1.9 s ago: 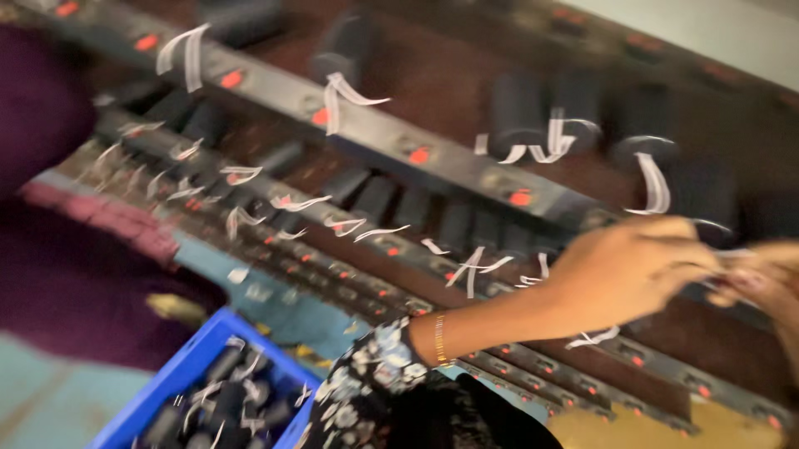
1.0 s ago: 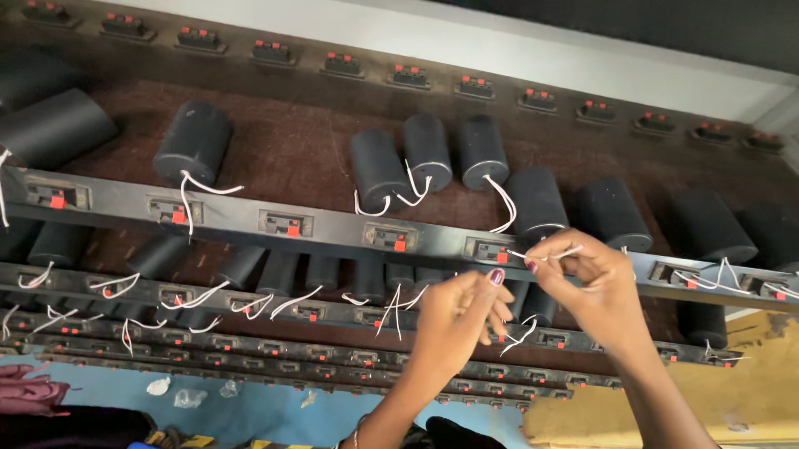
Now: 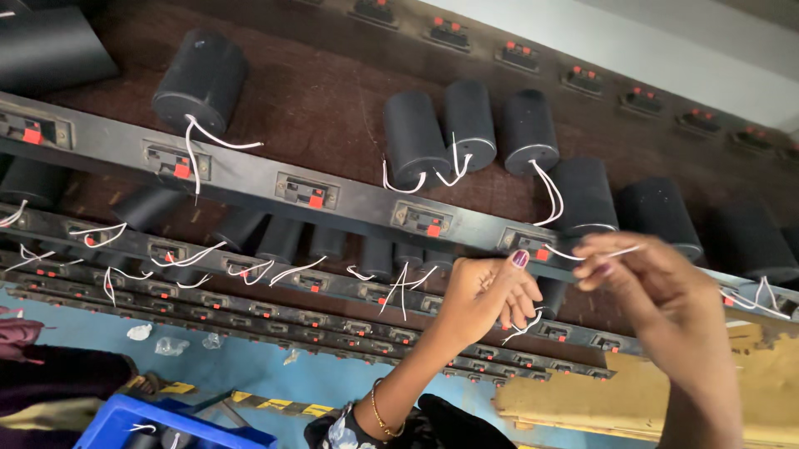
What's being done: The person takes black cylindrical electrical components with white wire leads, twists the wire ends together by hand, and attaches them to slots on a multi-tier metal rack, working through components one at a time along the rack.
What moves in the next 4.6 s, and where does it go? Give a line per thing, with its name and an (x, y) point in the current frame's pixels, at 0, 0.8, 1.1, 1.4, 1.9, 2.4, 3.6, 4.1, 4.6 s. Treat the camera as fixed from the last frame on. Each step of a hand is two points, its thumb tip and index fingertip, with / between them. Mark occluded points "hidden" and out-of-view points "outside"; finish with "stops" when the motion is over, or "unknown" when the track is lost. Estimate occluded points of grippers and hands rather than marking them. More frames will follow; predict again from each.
black cylindrical capacitor with white leads: (584, 200) (574, 190) (571, 189) (572, 188) (582, 219) stops
black cylindrical capacitor with white leads: (529, 131) (529, 131) (529, 131) (529, 131) (529, 131) (520, 123) (513, 154) (510, 156) (508, 159)
black cylindrical capacitor with white leads: (469, 125) (469, 125) (469, 125) (469, 125) (469, 125) (455, 93) (475, 133) stops
black cylindrical capacitor with white leads: (416, 140) (416, 140) (416, 140) (416, 140) (416, 140) (375, 99) (362, 106) stops
left hand: (519, 259)/(533, 297) (520, 260)/(533, 302) (520, 260)/(532, 303) (521, 259)/(532, 301) (513, 204)/(509, 172) (449, 155)/(456, 134) (520, 197)/(528, 181) (513, 204)/(523, 185) (508, 208)/(518, 190)
right hand: (604, 265)/(593, 241) (547, 266)/(551, 253) (540, 260)/(552, 253) (540, 260)/(556, 253) (570, 217)/(559, 194) (543, 217)/(530, 214) (563, 186)/(554, 176) (552, 190)/(545, 184) (562, 200)/(544, 179)

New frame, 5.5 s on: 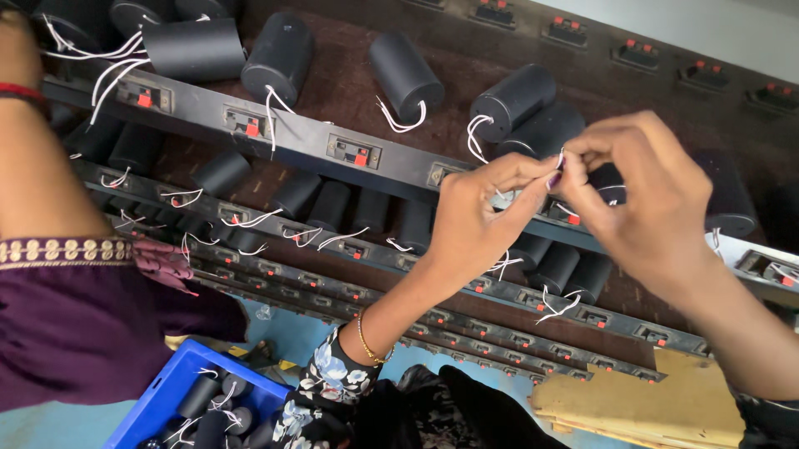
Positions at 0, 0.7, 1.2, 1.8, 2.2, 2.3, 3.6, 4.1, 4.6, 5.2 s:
black cylindrical capacitor with white leads: (543, 133) (535, 138) (539, 141) (546, 133) (546, 132) (547, 133) (550, 140) (563, 136) (549, 135) (540, 136)
left hand: (543, 184)/(553, 162) (542, 190)/(554, 176) (523, 204)/(487, 140) (531, 178)/(558, 156) (539, 178)/(566, 151) (544, 180)/(571, 153) (550, 203)/(587, 170) (519, 185)/(525, 169) (455, 209)/(459, 207) (481, 212)/(459, 178)
right hand: (565, 158)/(584, 149) (579, 163)/(565, 168) (593, 155)/(575, 159) (603, 173)/(582, 151) (595, 169)/(597, 144) (597, 164)/(599, 140) (609, 170)/(590, 171) (534, 208)/(524, 166) (515, 196)/(508, 188) (498, 211)/(507, 206)

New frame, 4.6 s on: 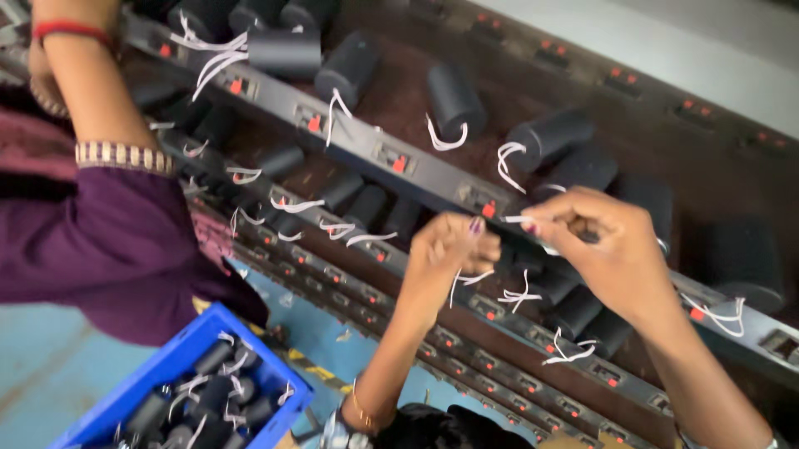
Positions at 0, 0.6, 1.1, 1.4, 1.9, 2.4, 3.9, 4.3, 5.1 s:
black cylindrical capacitor with white leads: (578, 175) (550, 159) (548, 160) (544, 162) (539, 153) (530, 147) hidden (487, 155) (487, 155)
black cylindrical capacitor with white leads: (548, 140) (548, 140) (548, 140) (548, 140) (548, 140) (548, 140) (579, 129) (556, 128) (502, 127)
left hand: (477, 229)/(483, 229) (502, 237)/(489, 202) (501, 240)/(487, 198) (493, 228)/(488, 196) (490, 232)/(485, 196) (496, 233)/(489, 193) (516, 165)/(535, 138) (556, 149)/(554, 144) (466, 154)/(472, 146)
right hand: (536, 227)/(530, 218) (517, 237)/(526, 234) (524, 246)/(526, 232) (548, 280)/(536, 253) (531, 228)/(535, 209) (507, 235)/(512, 218) (579, 187)/(583, 176) (579, 160)/(574, 158) (486, 171)/(484, 156)

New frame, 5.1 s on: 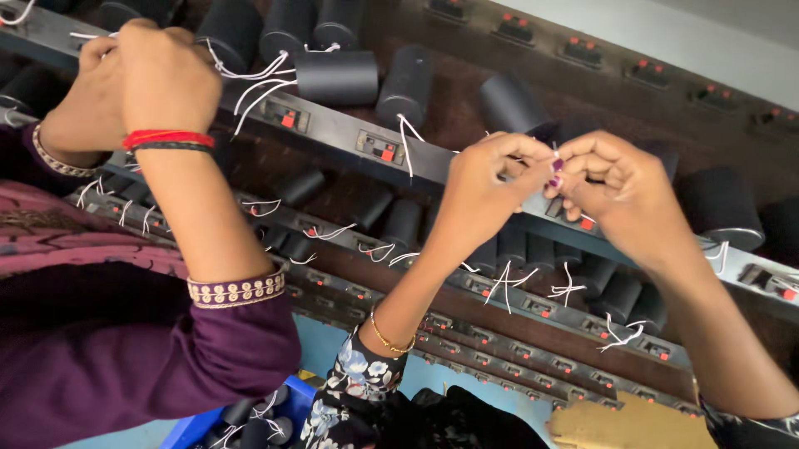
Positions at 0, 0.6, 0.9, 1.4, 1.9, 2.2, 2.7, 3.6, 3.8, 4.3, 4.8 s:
black cylindrical capacitor with white leads: (577, 135) (565, 131) (558, 129) (557, 127) (559, 127) (560, 126) (564, 130) stops
left hand: (548, 168)/(550, 157) (509, 159)/(510, 153) (508, 163)/(504, 152) (512, 157)/(511, 151) (514, 171)/(517, 167) (507, 173)/(512, 163) (506, 164)/(510, 155) (498, 162)/(506, 160) (502, 167)/(509, 164) (489, 172)/(494, 171) (488, 201)/(463, 172)
right hand: (562, 180)/(556, 165) (540, 164)/(536, 158) (530, 165)/(533, 161) (534, 166)/(536, 163) (543, 172)/(538, 167) (539, 173)/(535, 169) (540, 172)/(527, 172) (532, 178)/(523, 177) (531, 181)/(523, 182) (543, 175)/(536, 166) (528, 187)/(525, 178)

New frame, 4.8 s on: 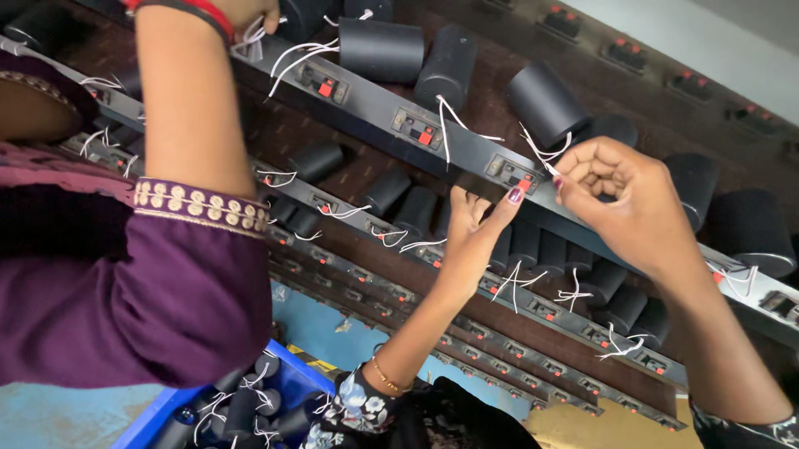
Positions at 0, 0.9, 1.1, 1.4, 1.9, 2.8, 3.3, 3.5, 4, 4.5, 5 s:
black cylindrical capacitor with white leads: (607, 137) (597, 136) (584, 134) (571, 131) (569, 130) (569, 125) (569, 125) (565, 126) (570, 128) (573, 131) (571, 150)
black cylindrical capacitor with white leads: (548, 105) (548, 105) (548, 105) (548, 105) (548, 105) (548, 105) (548, 105) (548, 105) (548, 105) (548, 105) (522, 90)
left hand: (514, 198)/(489, 166) (526, 194)/(489, 150) (526, 197)/(487, 150) (530, 195)/(492, 154) (514, 183)/(488, 149) (520, 184)/(489, 152) (517, 184)/(489, 156) (527, 194)/(489, 150) (532, 196)/(489, 144) (532, 198)/(494, 150) (477, 211)/(481, 225)
right hand: (560, 188)/(558, 179) (545, 192)/(556, 181) (542, 191)/(554, 179) (542, 198)/(547, 187) (574, 180)/(554, 157) (540, 181)/(542, 167) (533, 182)/(539, 171) (537, 191)/(538, 169) (552, 192)/(559, 184) (556, 196)/(563, 179) (520, 136)/(550, 60)

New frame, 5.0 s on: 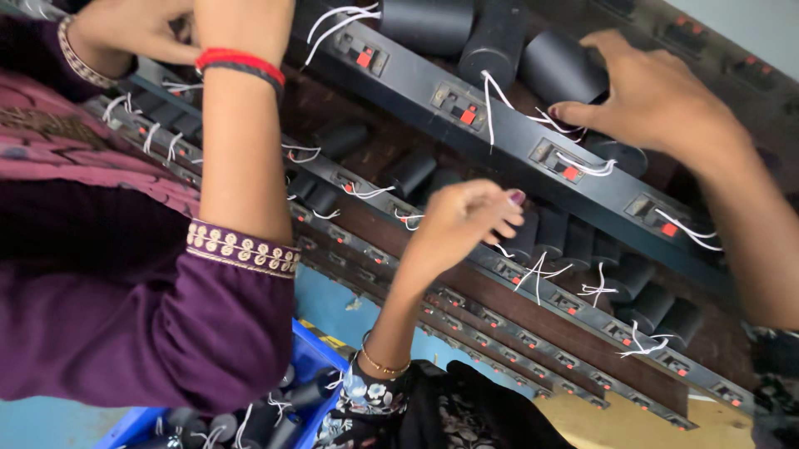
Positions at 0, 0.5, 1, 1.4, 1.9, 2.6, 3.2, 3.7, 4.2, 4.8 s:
black cylindrical capacitor with white leads: (564, 70) (559, 39) (651, 105) (601, 328) (716, 351) (751, 349) hidden hidden hidden hidden
black cylindrical capacitor with white leads: (493, 47) (493, 47) (493, 47) (493, 47) (493, 47) (493, 47) (493, 47) (607, 83) (592, 34) (773, 188)
black cylindrical capacitor with white leads: (427, 24) (427, 24) (427, 24) (427, 24) (427, 24) (427, 24) (545, 45) (547, 22) outside (712, 198)
left hand: (510, 198)/(511, 213) (464, 147)/(458, 132) (419, 153)/(412, 139) (419, 164)/(417, 154) (460, 173)/(458, 165) (545, 128)/(560, 95) (435, 56)/(426, 41) (365, 55)/(357, 58) (313, 28)/(311, 45) (667, 266)/(602, 168)
right hand: (559, 120)/(599, 38) (555, 59)/(593, 12) (658, 152)/(715, 106) (615, 353)/(625, 324) (703, 333)/(779, 374) (631, 400)/(621, 369) (673, 370)/(652, 320) (586, 104)/(591, 50) (568, 49)/(561, 31) (719, 242)/(780, 155)

